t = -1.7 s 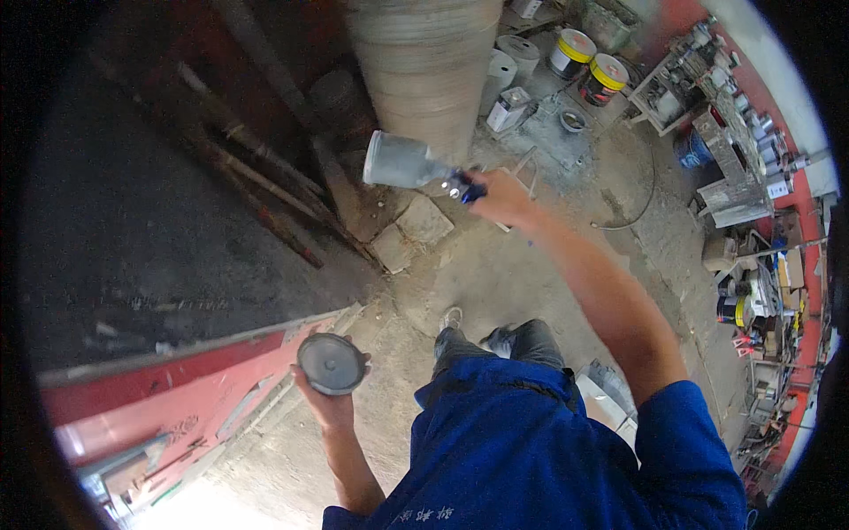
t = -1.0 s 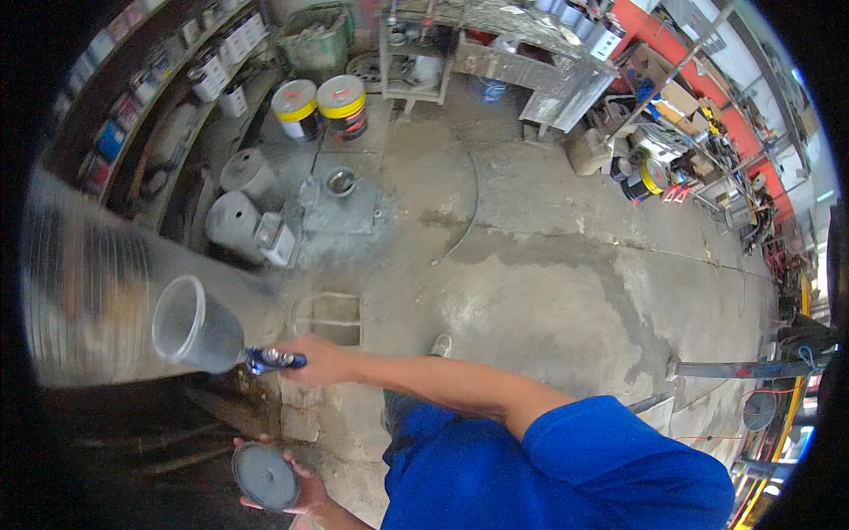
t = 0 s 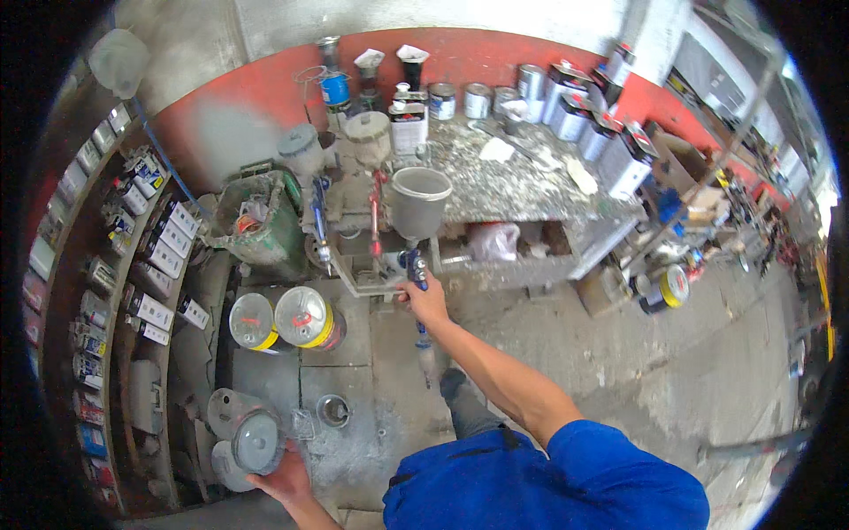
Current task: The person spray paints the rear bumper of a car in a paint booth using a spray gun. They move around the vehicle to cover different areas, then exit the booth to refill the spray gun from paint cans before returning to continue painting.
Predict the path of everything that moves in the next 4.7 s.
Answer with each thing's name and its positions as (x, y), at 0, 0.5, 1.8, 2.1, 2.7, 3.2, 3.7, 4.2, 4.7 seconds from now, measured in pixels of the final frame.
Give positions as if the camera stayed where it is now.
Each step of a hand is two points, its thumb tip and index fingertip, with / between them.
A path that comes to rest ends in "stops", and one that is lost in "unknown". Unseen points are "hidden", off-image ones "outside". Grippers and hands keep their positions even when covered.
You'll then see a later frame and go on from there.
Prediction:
blue spray gun with grey cup: (418, 225) (427, 148) stops
round grey cup lid: (257, 443) (243, 322) (299, 80) stops
rectangular metal thinner can: (409, 129) (409, 129) (409, 128) (484, 126) (517, 157) (505, 165) (498, 168) (492, 168) (481, 116)
small white can cap: (399, 106) (399, 106) (399, 110) (473, 100) (513, 134) (493, 131) (474, 129) (453, 127) (435, 143)
left hand: (243, 477)/(244, 434) (235, 357)/(231, 337) (277, 93)/(243, 90) (303, 72)/(293, 76) (491, 172)/(506, 169) (495, 184)/(495, 179) (491, 189)/(488, 178) (463, 173)/(460, 183) (445, 192)/(436, 196)
right hand: (401, 284)/(403, 275) (411, 208)/(425, 196) (415, 148)/(420, 131) (483, 157)/(489, 133) (527, 204)/(519, 171) (518, 204)/(512, 181) (520, 206)/(504, 184) (512, 191)/(500, 171) (510, 138)/(495, 117)

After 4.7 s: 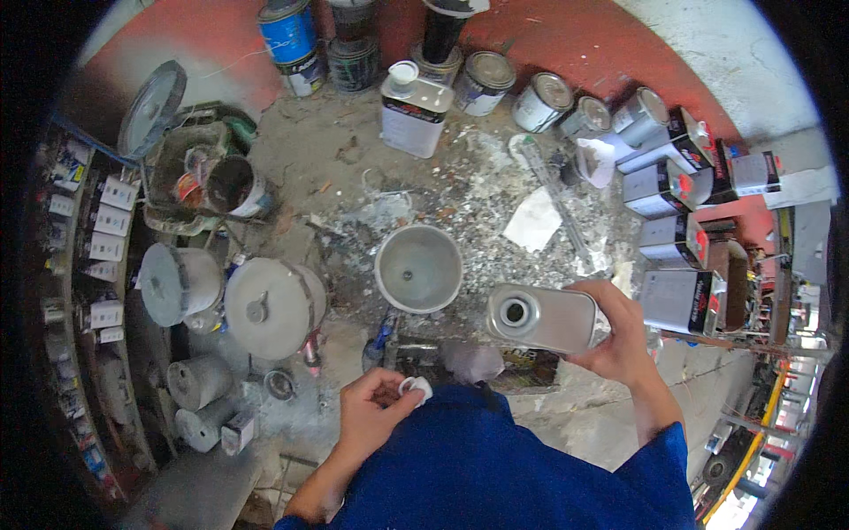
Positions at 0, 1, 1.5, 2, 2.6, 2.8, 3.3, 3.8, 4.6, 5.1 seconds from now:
round grey cup lid: (151, 110) (151, 110) (151, 110) (151, 110) (151, 110) (151, 110) (151, 110) (151, 110) (156, 109) (164, 95)
rectangular metal thinner can: (544, 318) (525, 279) (552, 291) (533, 331) (477, 376) (483, 381) (492, 390) (525, 381) (497, 211) (411, 166)
small white can cap: (417, 390) (398, 386) (405, 383) (418, 380) (443, 375) (454, 377) (459, 391) (503, 394) (484, 174) (396, 139)
left hand: (418, 393)/(405, 385) (404, 393)/(390, 383) (405, 391)/(395, 380) (416, 394)/(406, 373) (437, 388)/(437, 369) (439, 402)/(449, 378) (446, 417)/(452, 404) (491, 407)/(488, 377) (189, 137)/(106, 100) (186, 109)/(116, 100)
right hand: (565, 348)/(571, 294) (563, 313)/(557, 248) (561, 329)/(576, 264) (549, 354)/(555, 303) (503, 397)/(495, 346) (504, 401)/(500, 352) (507, 412)/(503, 365) (536, 404)/(529, 359) (493, 227)/(521, 196) (429, 181)/(460, 139)

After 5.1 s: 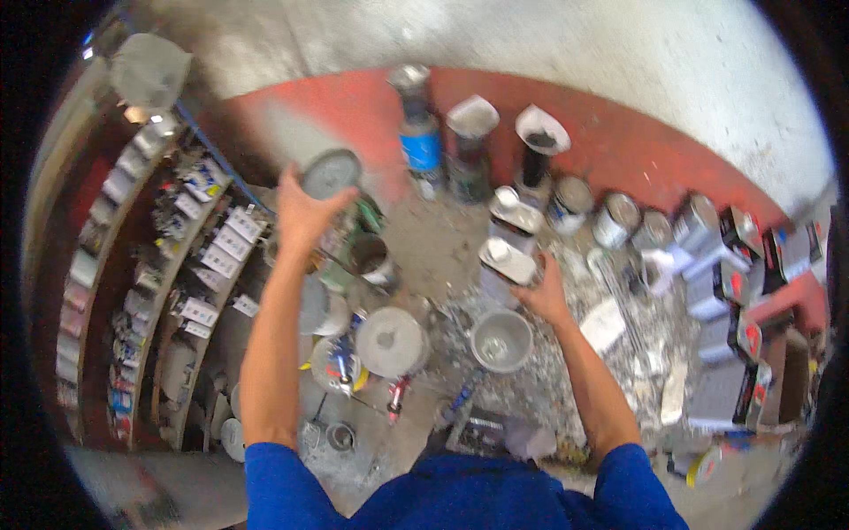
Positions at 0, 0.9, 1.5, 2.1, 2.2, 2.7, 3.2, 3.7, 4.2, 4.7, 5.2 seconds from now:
blue spray gun with grey cup: (494, 355) (494, 355) (493, 356) (497, 355) (499, 354) (497, 355) (464, 416) (500, 393) (547, 363) (541, 406) (542, 356)
round grey cup lid: (330, 176) (518, 348) (506, 341) (506, 343) (506, 342) (499, 344) (492, 411) (498, 350) (549, 304) (552, 345) (567, 315)
pale yellow rag: (674, 391) (674, 391) (674, 391) (674, 391) (674, 391) (674, 391) (674, 391) (674, 391) (622, 391) (603, 392) (676, 400)
left hand: (355, 197)/(294, 165) (495, 432)/(458, 380) (483, 398)/(476, 375) (488, 397)/(482, 375) (488, 397)/(483, 376) (493, 389)/(482, 372) (457, 424)/(458, 407) (479, 423)/(471, 426) (526, 406)/(517, 419) (521, 440)/(513, 435) (504, 406)/(512, 389)
right hand: (518, 284)/(544, 253) (522, 390)/(507, 309) (529, 348)/(474, 336) (536, 351)/(475, 346) (533, 346)/(477, 353) (503, 380)/(474, 316) (489, 445)/(491, 375) (656, 383)/(661, 366) (615, 397)/(644, 365) (595, 379)/(573, 372) (666, 388)/(685, 400)

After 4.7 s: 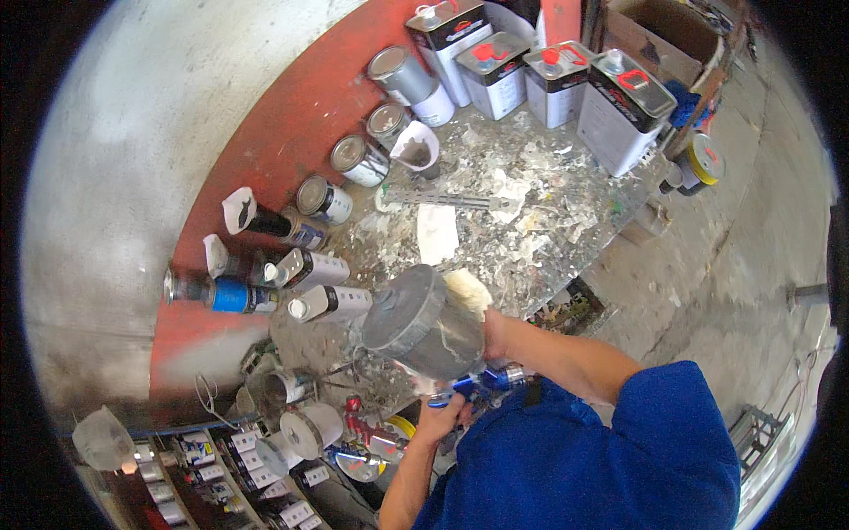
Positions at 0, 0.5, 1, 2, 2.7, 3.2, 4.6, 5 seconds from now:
blue spray gun with grey cup: (448, 350) (416, 317) (628, 470) hidden hidden hidden hidden hidden
round grey cup lid: (399, 307) (384, 283) (644, 446) hidden hidden hidden hidden hidden
pale yellow rag: (466, 291) (549, 205) hidden hidden hidden hidden hidden hidden
left hand: (461, 391)/(457, 390) (436, 374)/(431, 355) (604, 500)/(619, 470) outside unknown
right hand: (447, 292)/(423, 311) (515, 215)/(562, 188) (584, 497)/(631, 477) outside unknown

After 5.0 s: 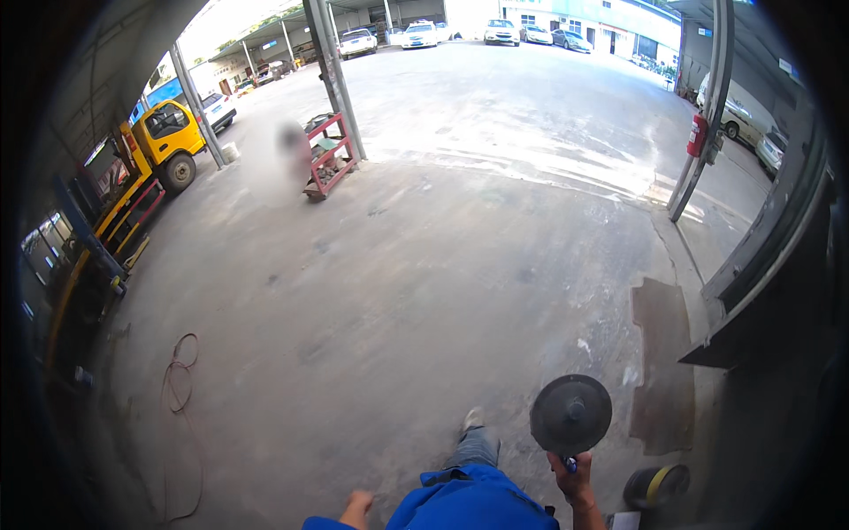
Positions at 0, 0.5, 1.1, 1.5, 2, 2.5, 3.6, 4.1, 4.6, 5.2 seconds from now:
blue spray gun with grey cup: (568, 444) (643, 313) (722, 259) (758, 267) (790, 300) (827, 318) hidden hidden hidden hidden
round grey cup lid: (570, 413) (649, 298) (724, 253) (763, 267) (793, 307) hidden hidden hidden hidden hidden
left hand: (376, 491)/(377, 497) (524, 272)/(522, 274) (593, 276)/(589, 280) (664, 252)/(660, 253) (756, 300)/(756, 305) (782, 279)/(782, 282) (809, 384)/(809, 388) unknown
right hand: (552, 454)/(555, 456) (647, 319)/(654, 307) (721, 259)/(724, 260) (755, 262)/(754, 264) (788, 295)/(790, 299) (823, 306)/(822, 306) unknown

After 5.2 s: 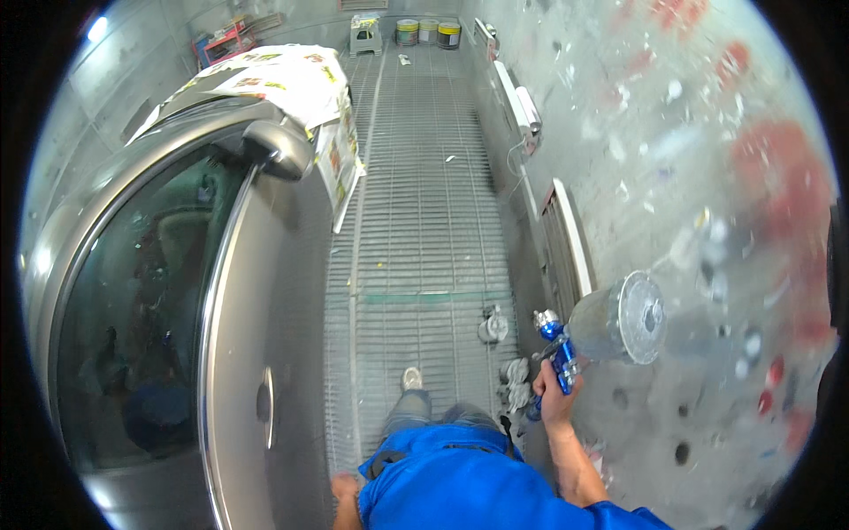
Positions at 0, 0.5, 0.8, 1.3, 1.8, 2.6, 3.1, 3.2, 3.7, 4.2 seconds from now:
blue spray gun with grey cup: (588, 331) (533, 154) (505, 72) (489, 32) (461, 16) outside outside outside (337, 22) (335, 25)
round grey cup lid: (643, 317) (570, 145) (530, 59) (505, 21) (469, 7) outside outside outside (334, 14) (331, 15)
left hand: (347, 475)/(345, 475) (364, 259)/(365, 256) (371, 255)/(365, 254) (391, 115)/(389, 118) (393, 84)/(391, 87) (356, 35)/(354, 38) (353, 36)/(352, 39) (350, 39)/(350, 42) (341, 65)/(340, 67) (345, 62)/(342, 63)
right hand: (545, 363)/(545, 377) (510, 167)/(512, 174) (489, 84)/(492, 90) (476, 42)/(478, 45) (456, 24)/(457, 26) (401, 1)/(403, 3) (363, 1)/(366, 1) (357, 4)/(360, 3) (340, 27)/(341, 27) (337, 29)/(340, 29)

